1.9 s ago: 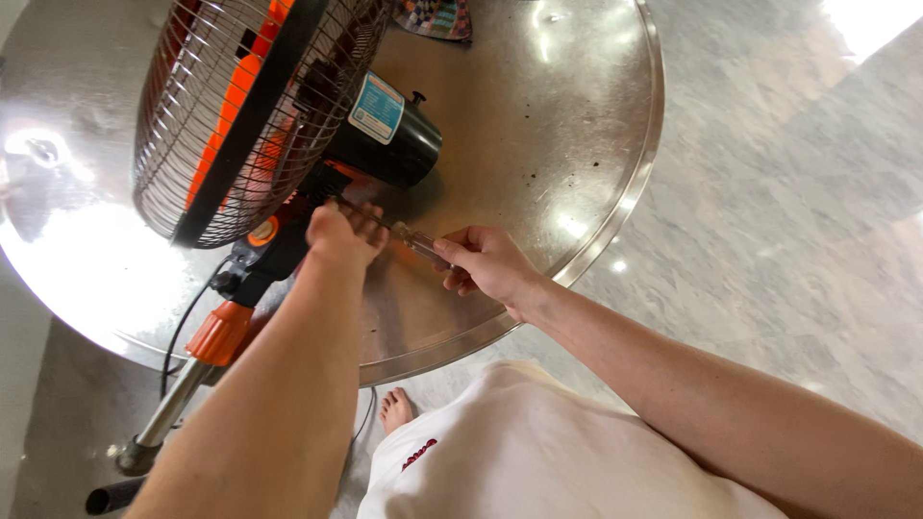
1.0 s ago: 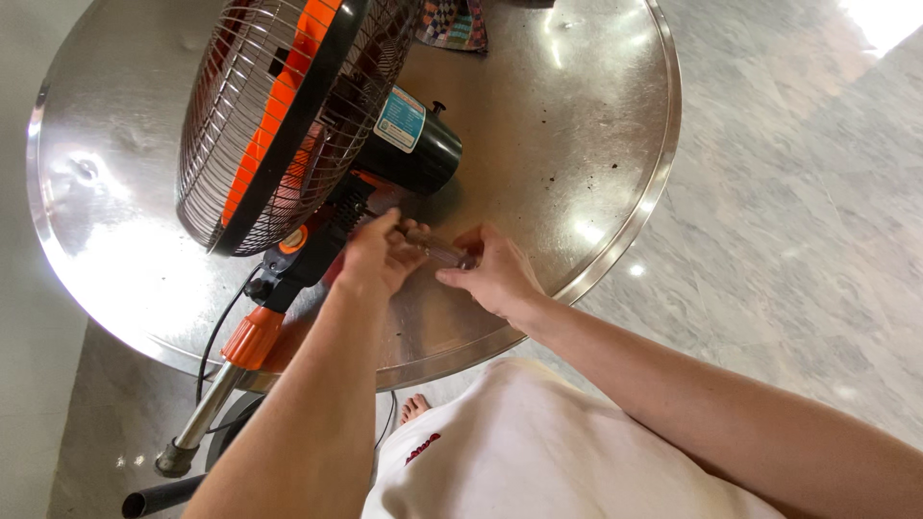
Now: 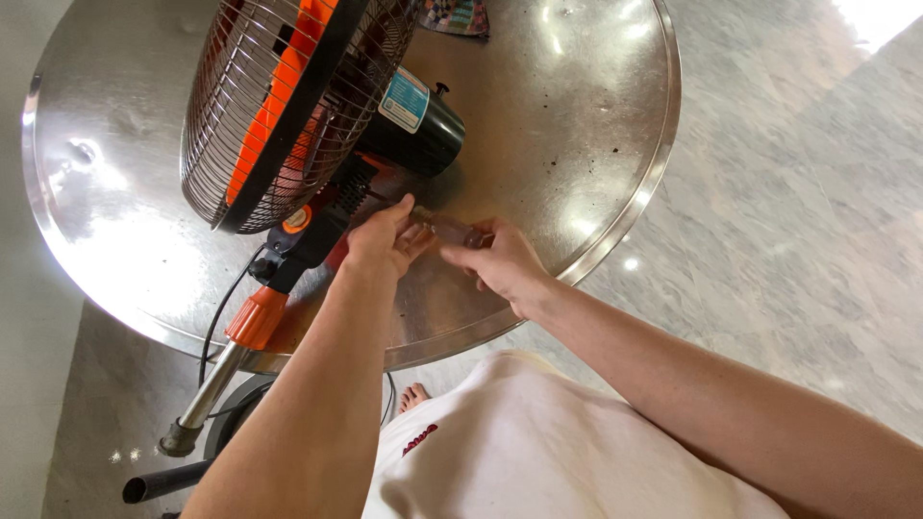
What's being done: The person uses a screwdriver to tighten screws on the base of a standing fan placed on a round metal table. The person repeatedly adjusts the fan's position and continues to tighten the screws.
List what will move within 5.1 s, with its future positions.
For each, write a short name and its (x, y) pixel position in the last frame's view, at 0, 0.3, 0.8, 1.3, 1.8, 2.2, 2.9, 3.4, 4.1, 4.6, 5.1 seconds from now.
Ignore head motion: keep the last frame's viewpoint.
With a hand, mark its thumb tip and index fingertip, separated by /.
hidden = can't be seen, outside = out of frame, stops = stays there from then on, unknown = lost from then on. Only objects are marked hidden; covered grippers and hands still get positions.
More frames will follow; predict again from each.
screwdriver with clear brown handle: (427, 221) (422, 219) (425, 213) (426, 226) (435, 231) (464, 229) (427, 234) (423, 236) (423, 231) (412, 215) (420, 237)
left hand: (404, 201)/(402, 205) (400, 200)/(398, 205) (398, 193)/(399, 196) (394, 200)/(399, 201) (385, 192)/(396, 197) (351, 202)/(356, 187) (376, 197)/(385, 199) (381, 205)/(387, 202) (381, 205)/(383, 199) (393, 192)/(399, 199) (384, 202)/(390, 212)
right hand: (449, 246)/(463, 243) (451, 245)/(456, 231) (453, 234)/(465, 222) (455, 227)/(450, 232) (460, 251)/(460, 269) (488, 252)/(486, 266) (454, 250)/(458, 266) (453, 259)/(459, 270) (452, 254)/(456, 262) (431, 234)/(436, 202) (412, 252)/(428, 263)

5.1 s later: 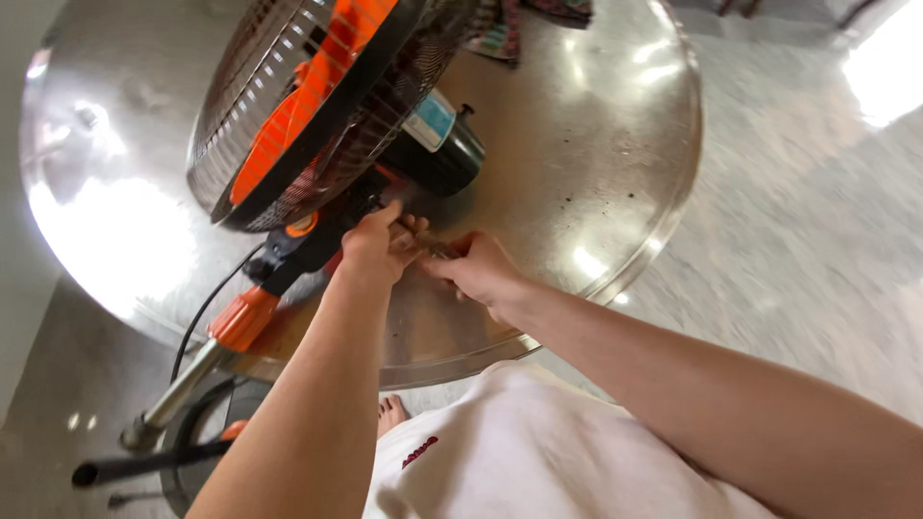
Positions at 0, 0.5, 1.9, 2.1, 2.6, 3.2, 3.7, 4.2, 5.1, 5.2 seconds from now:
left hand: (396, 204)/(401, 215) (395, 211)/(403, 220) (413, 216)/(416, 219) (427, 212)/(422, 216) (422, 216)/(418, 219) (403, 210)/(402, 207) stops
right hand: (420, 260)/(434, 273) (427, 271)/(441, 270) (437, 243)/(431, 253) (435, 237)/(434, 253) (450, 233)/(436, 247) (446, 244)/(448, 254) (447, 256)/(455, 247) (444, 264)/(451, 265) (443, 238)/(439, 244) (439, 247)/(445, 239)

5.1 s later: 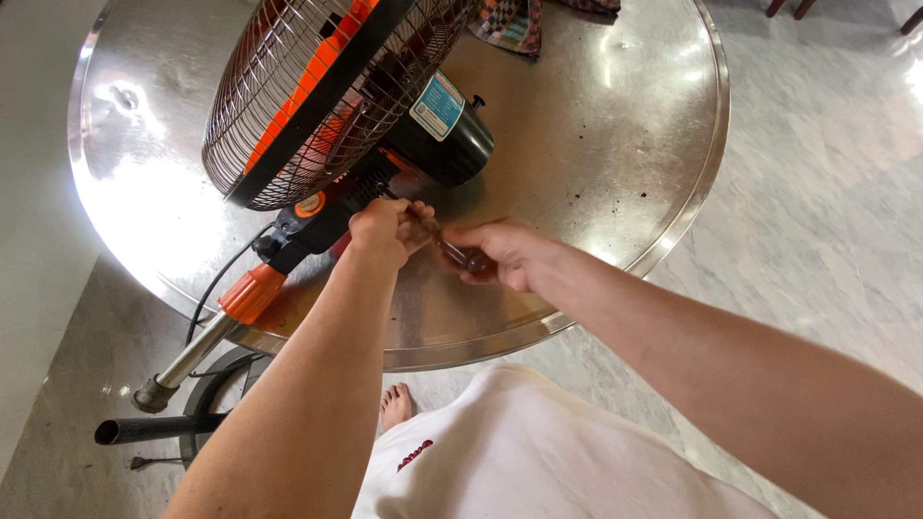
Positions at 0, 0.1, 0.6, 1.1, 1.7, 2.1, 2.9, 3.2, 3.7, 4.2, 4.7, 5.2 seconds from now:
screwdriver with clear brown handle: (436, 235) (436, 221) (432, 220) (434, 219) (425, 234) (430, 230) (437, 234) (435, 233) (433, 230) (437, 239) (460, 240) (445, 233)
left hand: (402, 197)/(406, 203) (409, 194)/(405, 202) (409, 193)/(401, 200) (406, 187)/(404, 197) (390, 185)/(390, 191) (382, 191)/(389, 191) (390, 184)/(391, 184) (384, 187)/(390, 185) (385, 178)/(384, 183) (378, 172)/(386, 184) (373, 191)/(391, 183) (384, 197)/(397, 189)
right hand: (445, 228)/(442, 235) (441, 238)/(449, 231) (454, 216)/(447, 225) (445, 231)/(456, 226) (427, 241)/(434, 255) (428, 211)/(421, 233) (410, 218)/(418, 228) (405, 209)/(406, 222) (408, 203)/(404, 221) (410, 224)/(409, 231) (433, 216)/(434, 225) (420, 208)/(422, 223)

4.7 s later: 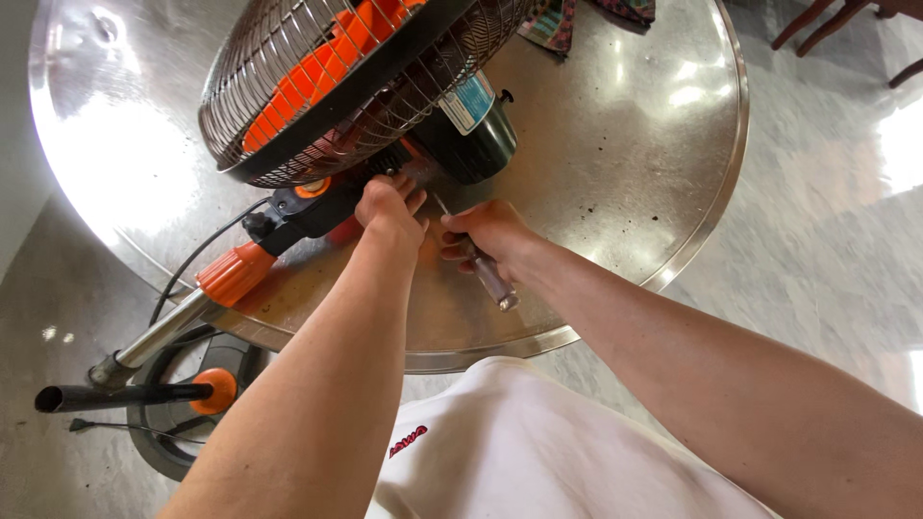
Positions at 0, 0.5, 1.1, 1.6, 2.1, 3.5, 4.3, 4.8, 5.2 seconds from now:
screwdriver with clear brown handle: (470, 247) (454, 235) (452, 228) (454, 232) (447, 235) (446, 239) (435, 238) (449, 233) (451, 235)
left hand: (384, 178)/(403, 173) (394, 186)/(409, 180) (403, 194)/(414, 183) (423, 185)/(425, 196) (415, 187)/(415, 188) (418, 193)/(425, 197) (406, 194)/(417, 197) (419, 195)/(413, 203) (422, 186)/(420, 197)
right hand: (447, 217)/(445, 226) (435, 207)/(434, 223) (433, 203)/(427, 218) (435, 210)/(434, 222) (453, 221)/(443, 236) (455, 219)/(445, 255) (451, 239)/(448, 266) (464, 233)/(459, 247) (451, 252)/(450, 243)

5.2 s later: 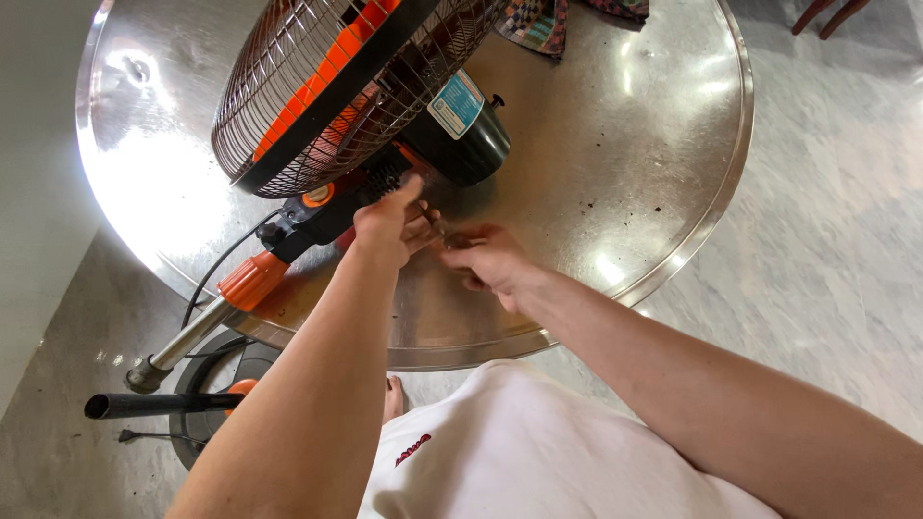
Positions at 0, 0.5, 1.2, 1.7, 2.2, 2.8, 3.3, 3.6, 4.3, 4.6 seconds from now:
screwdriver with clear brown handle: (441, 231) (439, 230) (443, 228) (439, 222) (441, 217) (436, 232) (429, 243) (444, 236) (460, 216) (450, 207)
black and orange standing fan: (362, 110) (362, 110) (362, 110) (362, 110) (362, 110) (362, 110) (358, 106) (381, 91) (393, 89) (378, 83)
left hand: (412, 186)/(411, 197) (411, 189)/(413, 199) (404, 184)/(412, 189) (387, 172)/(394, 171) (395, 182)/(407, 185) (398, 192)/(410, 189) (333, 177)/(300, 191) (360, 158)/(343, 167) (391, 191)/(387, 146) (374, 185)/(377, 142)
right hand: (439, 246)/(440, 238) (438, 243)/(439, 242) (459, 238)/(449, 237) (454, 228)/(452, 225) (449, 241)/(468, 233) (430, 242)/(432, 249) (406, 228)/(402, 248) (423, 221)/(423, 233) (430, 195)/(431, 197) (419, 196)/(420, 203)

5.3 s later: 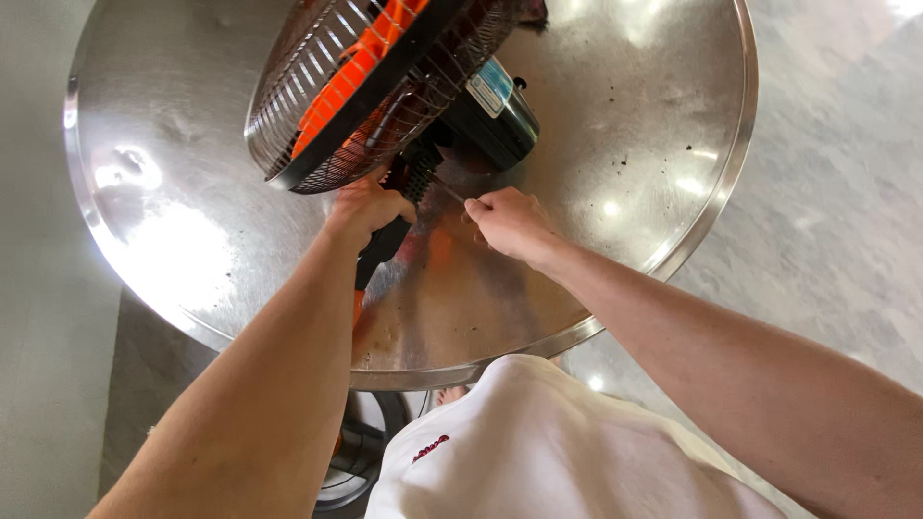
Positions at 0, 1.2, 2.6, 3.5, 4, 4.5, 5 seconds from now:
left hand: (413, 217)/(390, 164) (407, 222)/(374, 207) (416, 225)/(383, 195) (415, 225)/(388, 202) stops
right hand: (470, 201)/(470, 223) (469, 204)/(471, 225) (450, 190)/(466, 191) (466, 201)/(464, 226) (466, 198)/(467, 226) (466, 201)/(471, 216) (453, 194)/(460, 211)

